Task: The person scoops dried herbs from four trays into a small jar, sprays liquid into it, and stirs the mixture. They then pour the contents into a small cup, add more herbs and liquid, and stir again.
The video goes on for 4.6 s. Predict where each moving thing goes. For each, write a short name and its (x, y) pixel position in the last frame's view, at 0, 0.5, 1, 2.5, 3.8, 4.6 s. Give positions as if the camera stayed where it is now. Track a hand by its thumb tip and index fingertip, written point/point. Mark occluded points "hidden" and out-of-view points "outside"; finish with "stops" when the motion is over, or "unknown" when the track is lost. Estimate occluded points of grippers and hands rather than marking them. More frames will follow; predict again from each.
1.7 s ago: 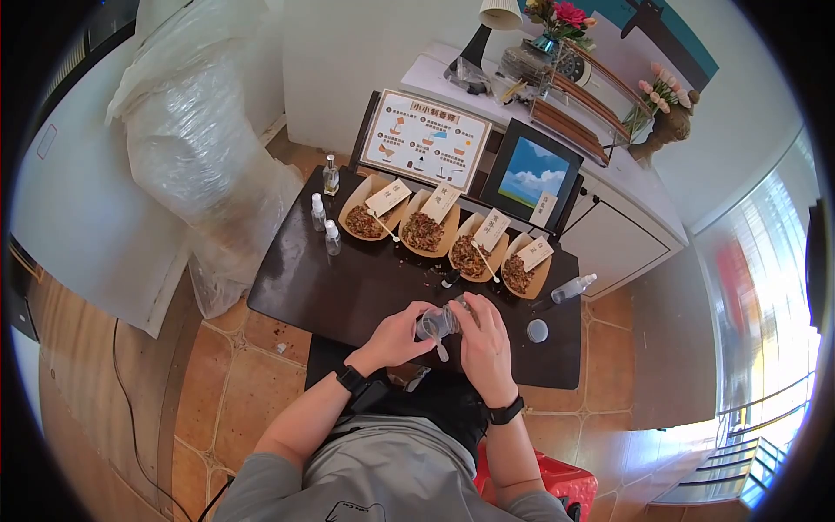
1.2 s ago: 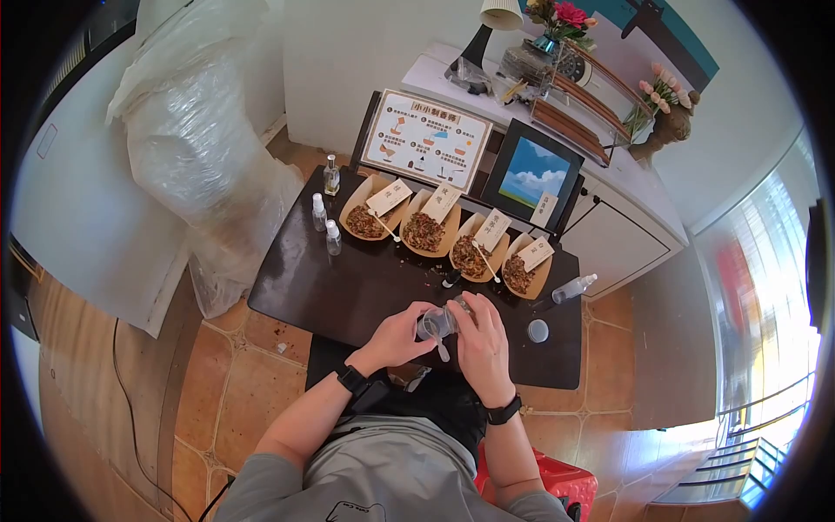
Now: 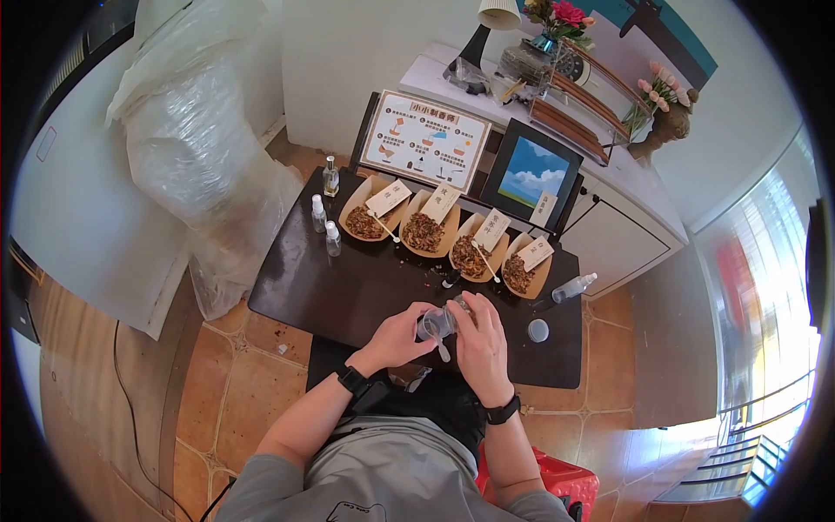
small glass jar of herbs: (455, 313) (456, 312) (462, 316) (515, 310) stops
translucent plastic cup: (432, 325) (432, 325) (434, 326) (433, 312) (443, 303) (443, 303)
small white plastic strainer: (438, 337) (439, 337) (435, 337) (433, 323) (445, 314) (445, 314)
left hand: (435, 344)/(433, 309) (437, 343)/(433, 308) (436, 342)/(432, 310) (432, 327)/(429, 295) (408, 296)/(409, 292) unknown
right hand: (468, 327)/(455, 304) (468, 327)/(457, 303) (470, 329)/(467, 305) (491, 336)/(499, 328) (484, 301)/(492, 288) (458, 275)/(463, 271)

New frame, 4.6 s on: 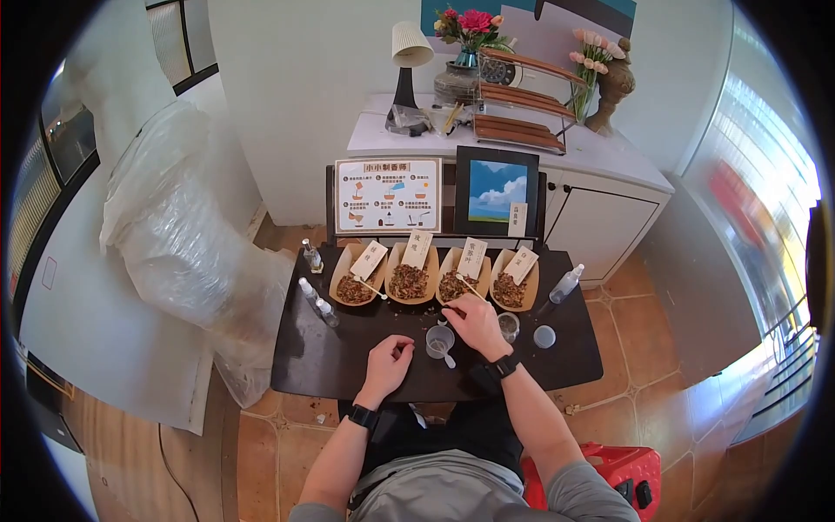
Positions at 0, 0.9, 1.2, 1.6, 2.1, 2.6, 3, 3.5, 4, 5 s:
small black-capped dropper: (442, 311) (443, 325) (445, 325) (446, 325) (454, 300) (444, 310) (446, 307) (449, 318) (448, 328) (443, 311)
right hand: (446, 312)/(449, 306) (446, 328)/(451, 323) (449, 328)/(454, 324) (450, 329)/(455, 326) (458, 304)/(463, 299) (447, 311)/(451, 307) (447, 310)/(453, 305) (453, 322)/(458, 317) (449, 332)/(456, 328) (446, 312)/(451, 309)

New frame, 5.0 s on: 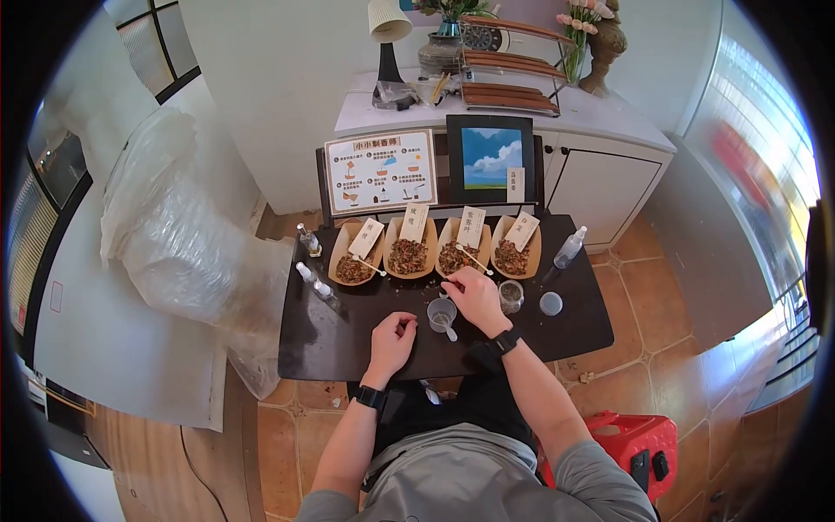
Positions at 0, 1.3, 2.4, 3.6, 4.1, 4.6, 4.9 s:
right hand: (446, 285)/(451, 280) (447, 300)/(453, 296) (444, 285)/(446, 275) (475, 319)/(478, 308) (470, 322)/(472, 312) stops

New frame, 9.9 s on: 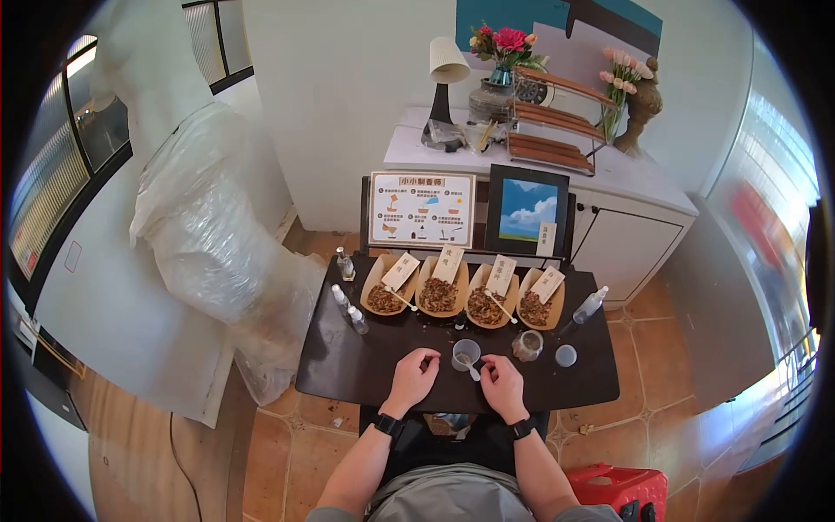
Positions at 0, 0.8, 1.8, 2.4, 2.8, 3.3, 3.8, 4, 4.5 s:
left hand: (436, 360)/(436, 355) (414, 354)/(409, 339) (463, 378)/(461, 349) stops

